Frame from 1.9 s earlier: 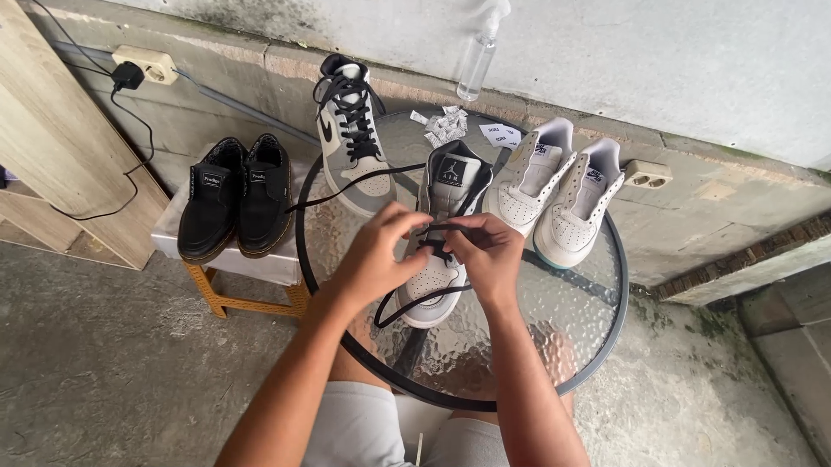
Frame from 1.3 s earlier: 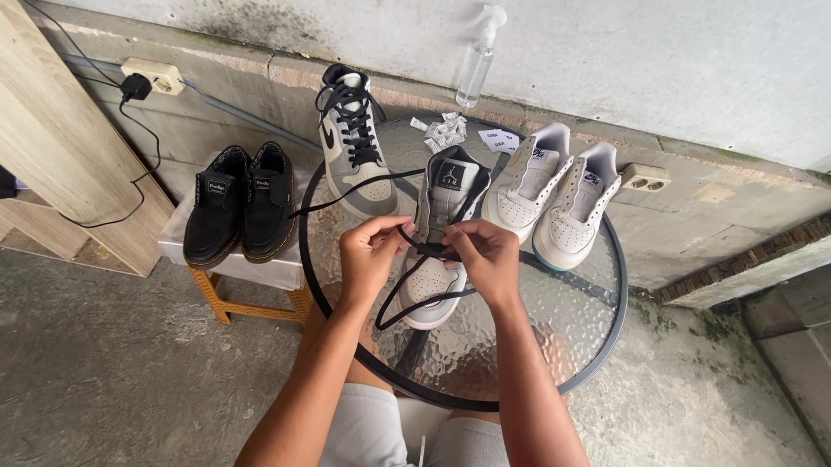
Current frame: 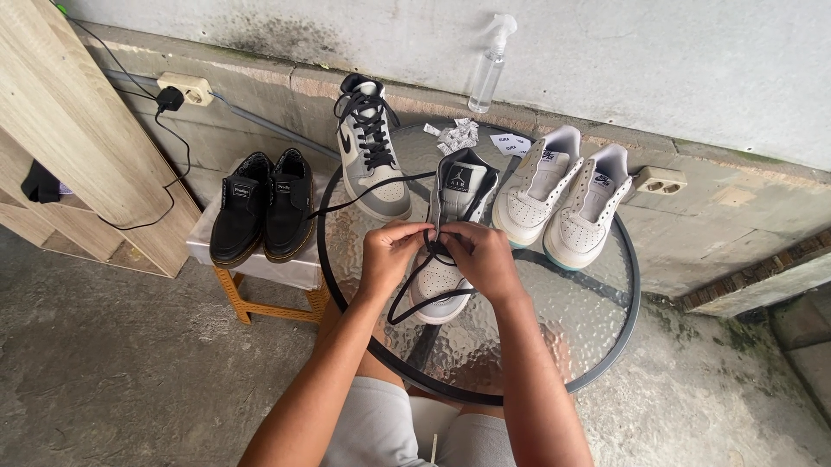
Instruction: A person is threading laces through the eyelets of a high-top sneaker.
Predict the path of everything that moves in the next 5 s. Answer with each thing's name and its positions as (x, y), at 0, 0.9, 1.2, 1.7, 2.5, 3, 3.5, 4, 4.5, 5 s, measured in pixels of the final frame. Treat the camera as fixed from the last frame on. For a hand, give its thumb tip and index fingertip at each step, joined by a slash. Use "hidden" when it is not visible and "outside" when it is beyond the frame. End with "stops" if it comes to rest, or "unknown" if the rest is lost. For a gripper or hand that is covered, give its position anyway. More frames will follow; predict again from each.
black shoelace: (435, 249) (439, 246) (438, 249) (442, 247) (446, 248) (453, 249) (455, 249) (452, 250) (448, 251) (455, 242)
left hand: (433, 234)/(433, 225) (426, 233)/(435, 224) (426, 232)/(434, 225) (429, 232)/(435, 226) (415, 221)/(431, 225) (445, 240)/(449, 228) (444, 243)/(448, 231) (419, 231)/(455, 232) (412, 236)/(448, 230) (446, 245)/(450, 231)
right hand: (450, 235)/(438, 225) (448, 240)/(447, 234) (449, 240)/(448, 235) (449, 237)/(449, 234) (471, 234)/(464, 237) (490, 223)/(479, 231) (518, 216)/(504, 218) (481, 230)/(476, 225) (459, 241)/(456, 239) (508, 216)/(489, 220)

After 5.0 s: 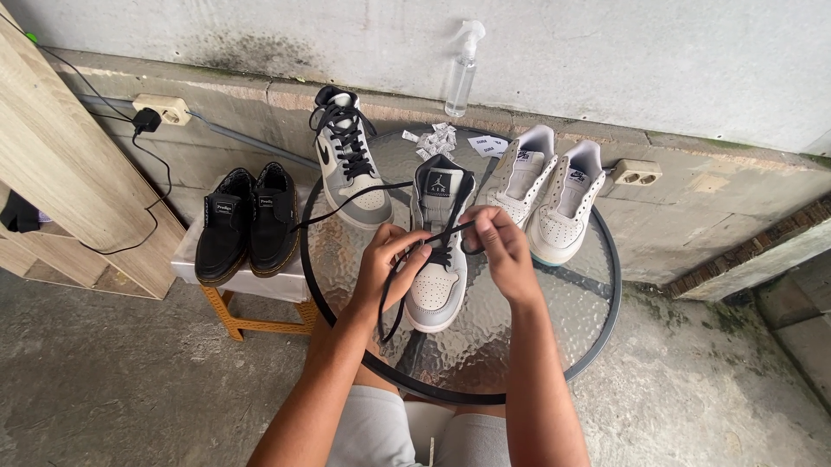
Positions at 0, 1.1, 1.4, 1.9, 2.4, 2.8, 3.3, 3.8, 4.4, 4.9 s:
black shoelace: (434, 244) (427, 252) (436, 247) (449, 236) (427, 249) (427, 250) (441, 240) (433, 246) stops
left hand: (426, 248)/(429, 233) (388, 250)/(429, 229) (404, 244)/(428, 232) (418, 243)/(431, 232) (407, 242)/(430, 232) (412, 242)/(428, 232) (424, 254)/(428, 236) (415, 240)/(430, 234) (413, 240)/(427, 234) (420, 242)/(428, 234)
right hand: (483, 215)/(465, 221) (439, 245)/(438, 240) (463, 232)/(464, 230) (546, 206)/(537, 205) (435, 248)/(433, 241) (435, 245)/(432, 240) (495, 218)/(490, 218) (435, 249)/(437, 226) (447, 239)/(447, 241) (446, 234)/(446, 234)

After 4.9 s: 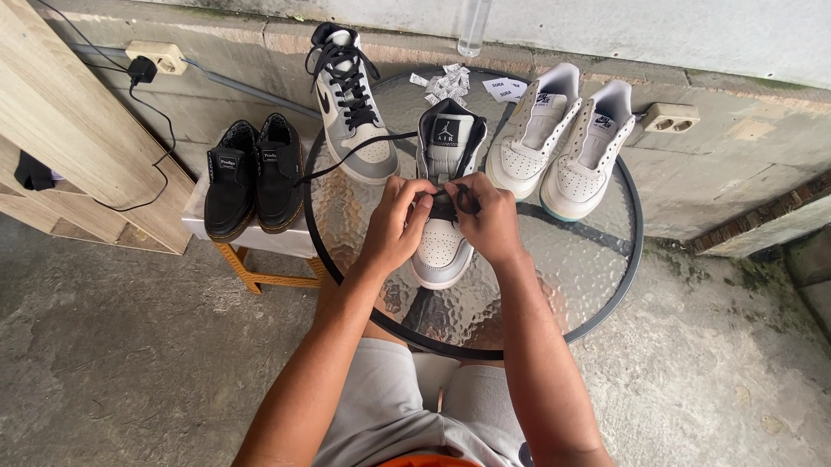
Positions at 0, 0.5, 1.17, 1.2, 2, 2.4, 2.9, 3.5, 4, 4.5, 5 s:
black shoelace: (444, 202) (446, 202) (449, 203) (449, 203) (453, 203) (451, 203) (453, 202) (452, 206) (464, 203) (459, 203) (457, 203)
left hand: (425, 197)/(433, 189) (434, 209)/(432, 191) (429, 200)/(438, 192) (429, 200)/(437, 192) (439, 206)/(436, 194) (431, 202)/(439, 193) (435, 205)/(438, 193) (435, 202)/(440, 191) (463, 190)/(451, 190) (451, 183)/(445, 190) (447, 187)/(450, 188)
right hand: (454, 188)/(454, 188) (464, 187)/(467, 192) (470, 184)/(477, 193) (470, 184)/(477, 193) (470, 186)/(478, 195) (474, 186)/(479, 192) (477, 185)/(482, 194) (460, 215)/(466, 214) (453, 217)/(468, 214) (447, 222)/(467, 219) (454, 219)/(469, 223)

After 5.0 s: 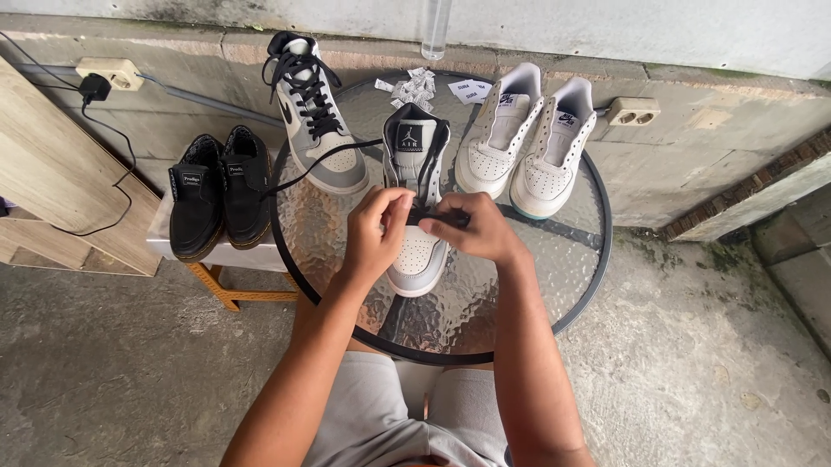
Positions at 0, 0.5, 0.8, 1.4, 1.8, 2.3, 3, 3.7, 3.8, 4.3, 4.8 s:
black shoelace: (421, 211) (417, 207) (415, 211) (419, 210) (421, 205) (423, 201) (442, 258) (456, 257) (458, 262) (457, 246) (451, 226)
left hand: (409, 197)/(412, 197) (407, 212)/(401, 193) (400, 207)/(404, 200) (380, 197)/(387, 192) (360, 192)/(376, 186) (331, 196)/(349, 192) (429, 194)/(419, 195) (551, 127)/(541, 132) (570, 159)/(556, 164) (475, 187)/(477, 194) (470, 273)/(458, 242)
right hand: (420, 227)/(436, 230) (444, 201)/(453, 211) (445, 212)/(455, 218) (494, 220)/(488, 226) (547, 219)/(538, 230) (579, 207)/(571, 219) (565, 189)/(550, 237) (512, 212)/(511, 251) (502, 223)/(505, 257) (484, 218)/(493, 249) (489, 190)/(483, 224)

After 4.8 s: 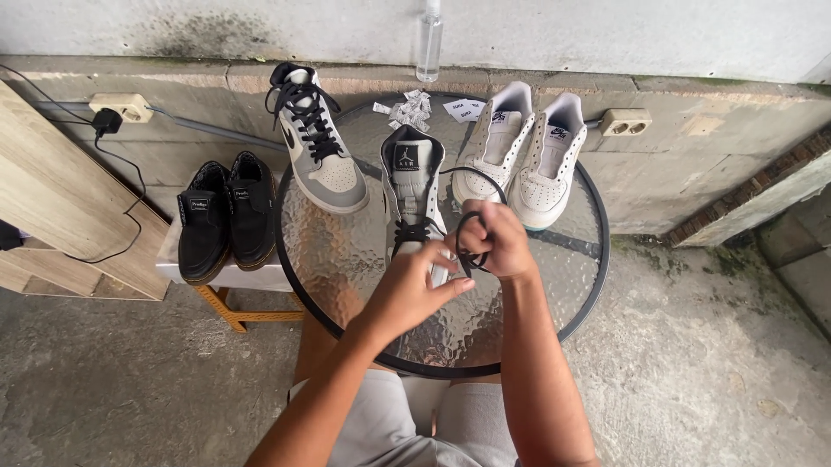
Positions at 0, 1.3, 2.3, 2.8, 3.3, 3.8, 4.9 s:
black shoelace: (448, 237) (449, 193) (459, 192) (461, 193) (427, 204) (430, 207) (421, 236)
left hand: (468, 283)/(455, 253) (387, 106)/(387, 101) (440, 150)/(445, 140) (451, 140)/(409, 199) (429, 115)/(383, 179) (436, 121)/(393, 181) (411, 198)/(416, 199)
right hand: (482, 201)/(479, 234) (576, 203)/(564, 221) (449, 205)/(446, 203) (445, 210)/(447, 205) (442, 215)/(434, 200) (440, 211)/(446, 210) (440, 215)/(440, 207)

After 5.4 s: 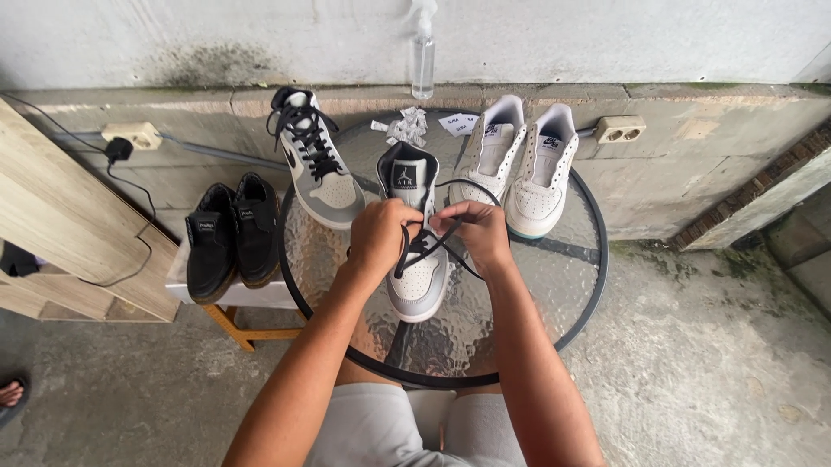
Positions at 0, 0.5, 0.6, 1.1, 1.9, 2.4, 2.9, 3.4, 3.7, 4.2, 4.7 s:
black shoelace: (426, 246) (432, 239) (430, 240) (429, 240) (418, 227) (412, 225) (416, 222) (417, 224) (421, 234) (413, 231) (416, 238)
left hand: (419, 227)/(424, 223) (423, 225)/(423, 233) (423, 224)/(424, 232) (420, 224)/(425, 229) (374, 211)/(378, 210) (349, 198)/(359, 194) (390, 206)/(391, 206) (375, 208)/(395, 209) (364, 189)/(371, 193) (343, 249)/(347, 262) (394, 220)/(394, 217)
right hand: (434, 222)/(440, 213) (425, 217)/(437, 207) (422, 216)/(436, 206) (425, 216)/(439, 208) (427, 218)/(440, 209) (427, 218)/(440, 208) (447, 210)/(448, 200) (447, 215)/(450, 205) (455, 211)/(455, 200) (452, 203)/(456, 200) (434, 228)/(431, 222)

